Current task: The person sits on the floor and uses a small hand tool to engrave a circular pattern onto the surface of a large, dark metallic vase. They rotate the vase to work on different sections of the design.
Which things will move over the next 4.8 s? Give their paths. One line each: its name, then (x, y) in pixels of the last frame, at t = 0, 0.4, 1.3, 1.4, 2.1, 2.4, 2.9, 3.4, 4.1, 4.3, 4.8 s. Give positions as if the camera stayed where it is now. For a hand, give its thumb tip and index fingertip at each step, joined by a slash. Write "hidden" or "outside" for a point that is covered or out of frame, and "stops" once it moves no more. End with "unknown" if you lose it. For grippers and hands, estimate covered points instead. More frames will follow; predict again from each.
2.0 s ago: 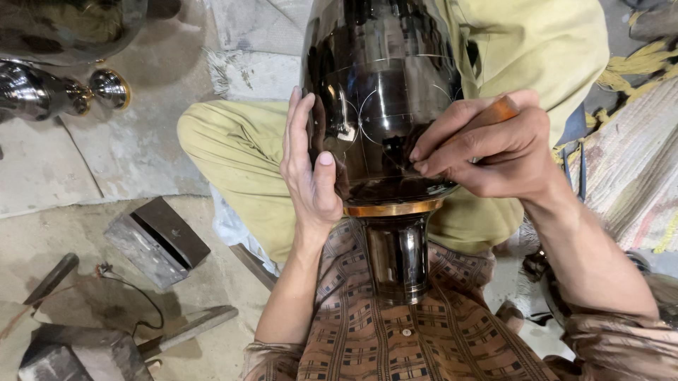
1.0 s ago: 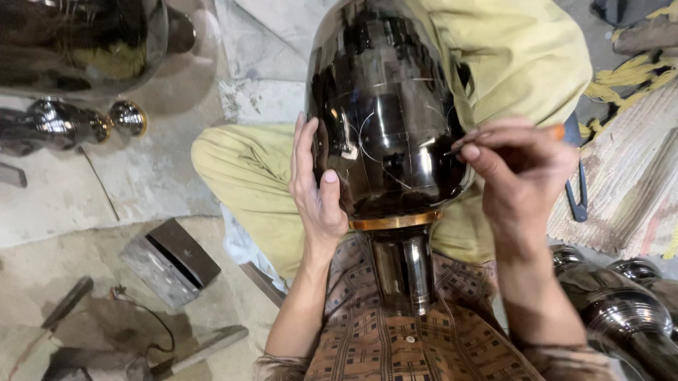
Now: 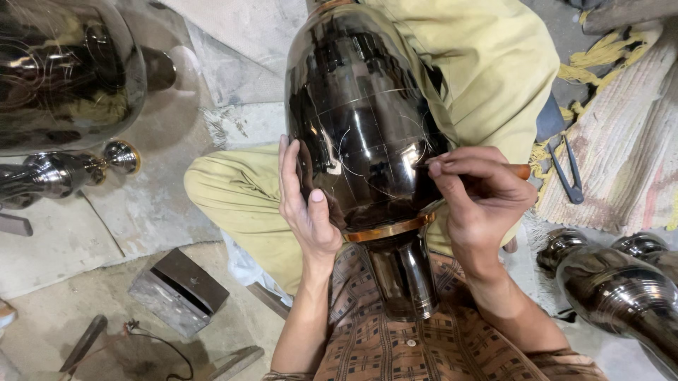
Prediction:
engraving tool with orange handle: (478, 167) (477, 165) (478, 171) (478, 174) (478, 182) (476, 188) (474, 195) (470, 201) (466, 204) (465, 204) (521, 159)
right hand: (438, 165)/(443, 166) (438, 164)/(443, 164) (437, 166)/(444, 169) (437, 169)/(442, 173) (436, 174)/(442, 180) (431, 179)/(438, 186) (430, 184)/(438, 193) (426, 185)/(434, 195) (421, 192)/(429, 201) (420, 193)/(428, 203) (500, 143)/(493, 141)

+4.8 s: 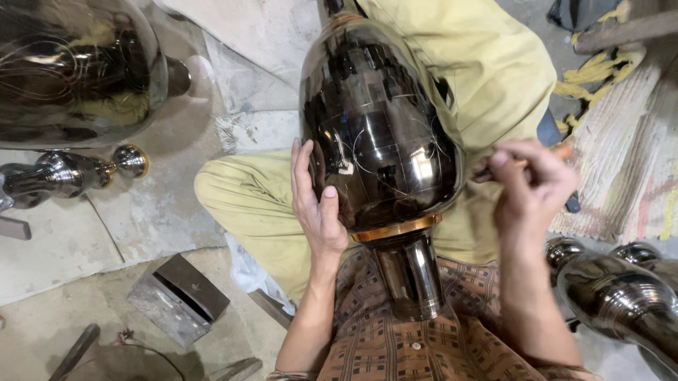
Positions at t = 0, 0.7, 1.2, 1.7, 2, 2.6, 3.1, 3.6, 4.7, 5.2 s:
engraving tool with orange handle: (521, 165) (483, 147) (498, 143) (430, 142) (432, 144) (432, 143) (432, 143) (432, 142) (442, 142) (445, 144)
left hand: (329, 187)/(307, 143) (306, 173)/(330, 159) (309, 178)/(304, 148) (320, 179)/(304, 144) stops
right hand: (501, 150)/(494, 148) (449, 142)/(444, 135) (462, 164)/(467, 126) (392, 163)/(390, 144) (402, 161)/(396, 157) (401, 161)/(398, 165) (401, 166)/(397, 168) (411, 167)/(399, 171) (426, 175)/(413, 182) (433, 177)/(420, 183)

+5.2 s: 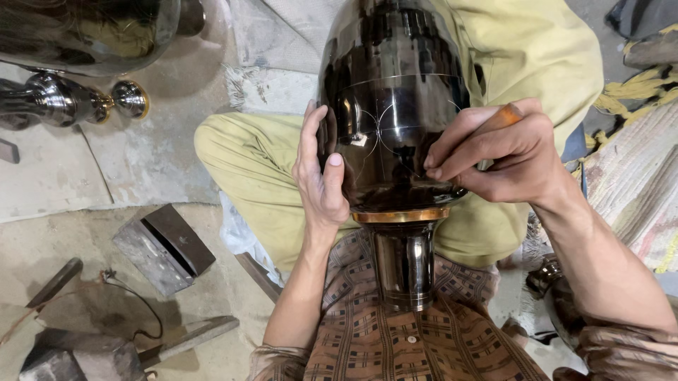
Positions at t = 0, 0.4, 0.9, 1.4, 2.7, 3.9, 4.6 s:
engraving tool with orange handle: (479, 134) (480, 135) (486, 136) (509, 164) (509, 168) (507, 176) (506, 182)
right hand: (456, 169)/(443, 173) (458, 170)/(444, 173) (460, 173)/(451, 180) (473, 160)/(483, 162) (468, 158)/(477, 165) (463, 165)/(472, 173) (463, 169)/(471, 177)

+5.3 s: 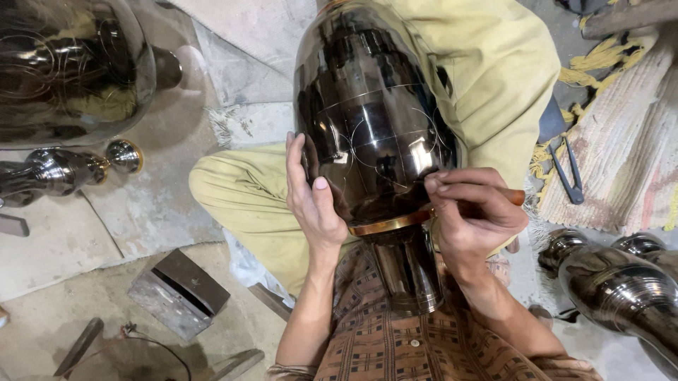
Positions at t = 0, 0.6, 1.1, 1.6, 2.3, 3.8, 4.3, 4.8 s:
engraving tool with orange handle: (475, 187) (475, 190) (474, 189) (474, 193) (537, 158) (437, 138) (435, 137) (439, 133)
right hand: (432, 179)/(440, 188) (432, 182)/(441, 189) (432, 179)/(440, 187) (429, 183)/(439, 193) (520, 141)/(511, 137) (398, 159)/(394, 140) (401, 153)/(398, 152) (406, 152)/(402, 159)

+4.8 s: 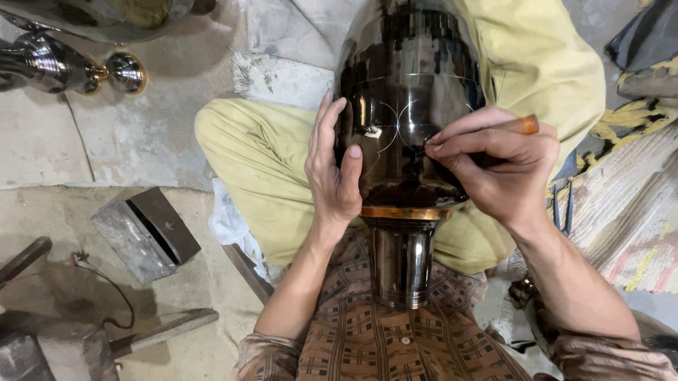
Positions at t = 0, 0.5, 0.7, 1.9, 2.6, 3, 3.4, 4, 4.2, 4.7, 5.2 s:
large dark metallic vase with copper band: (408, 120) (409, 121) (409, 121) (411, 120) (413, 121) (413, 122) (413, 122) (414, 124) (422, 123) stops
engraving tool with orange handle: (484, 133) (484, 134) (486, 132) (491, 130) (499, 133) (498, 137) (501, 139) (507, 141) (542, 153) (525, 171) (525, 174)
right hand: (442, 145)/(440, 149) (438, 149)/(438, 152) (444, 151)/(440, 155) (456, 154)/(443, 160) (472, 165)/(457, 170) (471, 166)/(458, 172) (474, 171)/(459, 173) (473, 168)/(468, 175) (503, 150)/(522, 140) (483, 161)/(497, 161) (484, 163)/(495, 163)

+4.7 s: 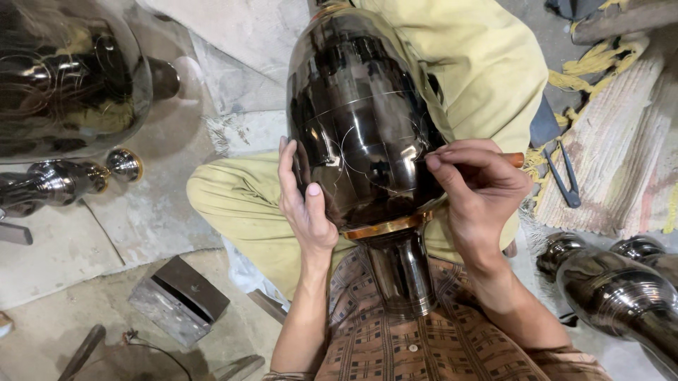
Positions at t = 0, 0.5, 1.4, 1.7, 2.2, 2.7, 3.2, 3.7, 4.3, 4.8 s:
engraving tool with orange handle: (474, 160) (474, 163) (474, 165) (473, 163) (473, 165) (473, 170) (471, 176) (471, 179) (463, 192) (463, 192)
right hand: (433, 160)/(444, 158) (435, 162)/(443, 160) (432, 165)/(440, 163) (433, 161)/(441, 161) (434, 163)/(441, 162) (435, 165)/(441, 166) (429, 171)/(436, 175) (433, 173)/(440, 176) (420, 185)/(427, 190) (421, 182)/(428, 187)

